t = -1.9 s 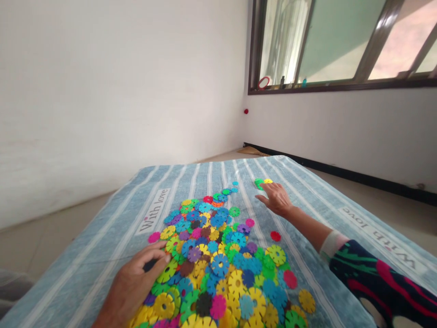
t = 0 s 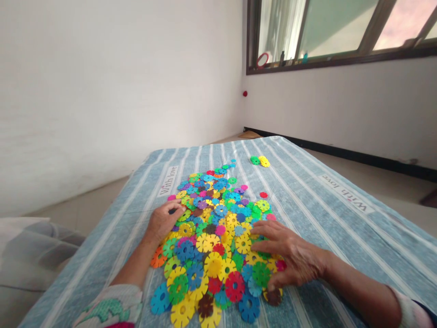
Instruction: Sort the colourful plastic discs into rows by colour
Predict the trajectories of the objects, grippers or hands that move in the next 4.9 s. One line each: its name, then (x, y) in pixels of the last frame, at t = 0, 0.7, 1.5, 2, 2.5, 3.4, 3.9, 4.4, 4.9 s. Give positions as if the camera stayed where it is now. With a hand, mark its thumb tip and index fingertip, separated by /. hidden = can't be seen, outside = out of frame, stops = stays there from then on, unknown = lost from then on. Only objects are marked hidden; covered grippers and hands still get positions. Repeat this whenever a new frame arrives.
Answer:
green plastic disc: hidden hidden hidden (264, 199) (271, 205) (257, 200) (256, 202) (261, 184) (252, 160)
right hand: (270, 295)/(250, 252) (251, 326)/(227, 291) (233, 201)/(231, 198) (258, 201)/(256, 201) (270, 219)/(266, 209) (256, 204)/(255, 198) (256, 207)/(252, 200) (260, 187)/(257, 181) (254, 165)/(252, 155)

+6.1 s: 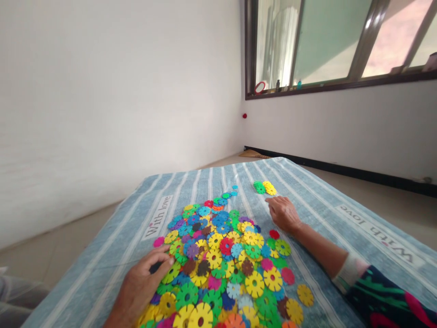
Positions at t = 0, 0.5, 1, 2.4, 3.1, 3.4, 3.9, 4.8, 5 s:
right hand: (271, 207)/(265, 204) (278, 229)/(274, 233) (283, 231)/(280, 237) (282, 231)/(283, 239) (281, 249)/(282, 256) (272, 271)/(279, 268) (272, 291)/(273, 276) (272, 290)/(267, 269) (262, 295)/(263, 274)

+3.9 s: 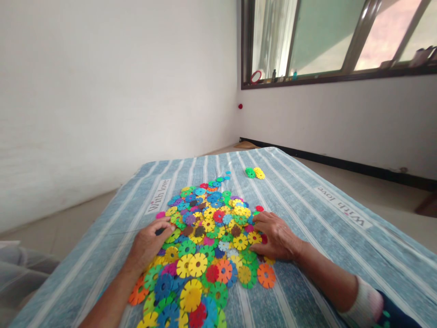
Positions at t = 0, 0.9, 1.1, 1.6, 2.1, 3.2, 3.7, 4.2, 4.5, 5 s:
yellow plastic disc: (255, 239) (254, 237) (247, 239) (242, 243) (245, 246) (248, 257) (254, 231) (267, 189) (260, 176) (258, 175)
right hand: (252, 248)/(254, 238) (252, 247)/(250, 233) (244, 249)/(246, 236) (238, 252)/(236, 235) (243, 257)/(236, 242) (246, 271)/(241, 253) (250, 237)/(252, 231) (264, 192)/(268, 190) (260, 178)/(264, 178) (256, 178)/(261, 177)

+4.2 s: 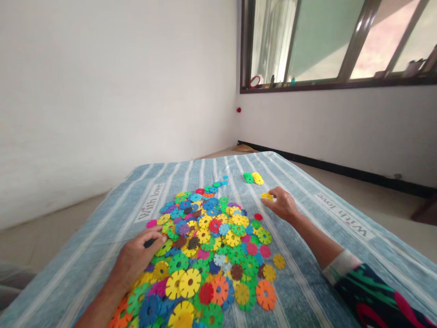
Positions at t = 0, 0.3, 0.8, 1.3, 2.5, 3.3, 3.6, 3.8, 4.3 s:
yellow plastic disc: (267, 196) (259, 182) (257, 181) (257, 181) (260, 184) stops
right hand: (264, 198)/(268, 197) (259, 184)/(263, 183) (255, 183)/(260, 183) (256, 184)/(261, 183) (266, 214)/(268, 213) (267, 226)/(267, 228) (267, 227)/(268, 229) stops

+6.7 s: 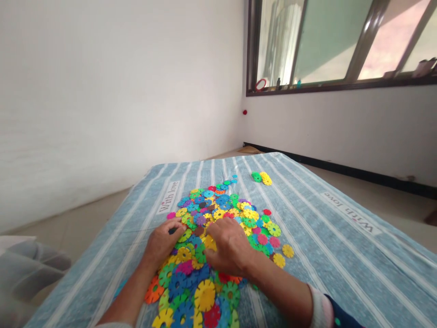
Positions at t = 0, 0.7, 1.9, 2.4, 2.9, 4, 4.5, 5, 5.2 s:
yellow plastic disc: (210, 241) (230, 217) (266, 180) (266, 180) (268, 182) stops
right hand: (210, 248)/(208, 238) (228, 223)/(224, 213) (265, 182)/(268, 180) (264, 183)/(268, 181) (269, 185)/(272, 181) (299, 218)/(299, 214) (298, 216)/(298, 213) (272, 213)/(271, 214) (266, 216)/(267, 222)

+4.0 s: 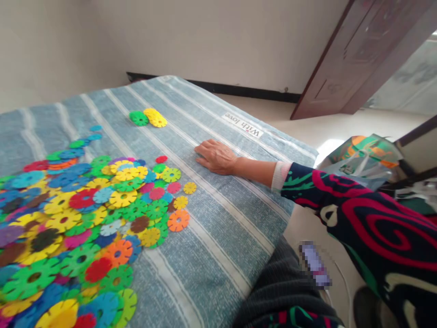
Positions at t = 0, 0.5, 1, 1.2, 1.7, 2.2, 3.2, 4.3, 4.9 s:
right hand: (196, 161)/(198, 157) (195, 160)/(197, 155) (160, 171)/(163, 172) (152, 178)/(160, 184) (154, 180)/(157, 186) (156, 183)/(160, 188) (150, 195)/(149, 196) (159, 238)/(153, 223) (165, 234)/(159, 220)

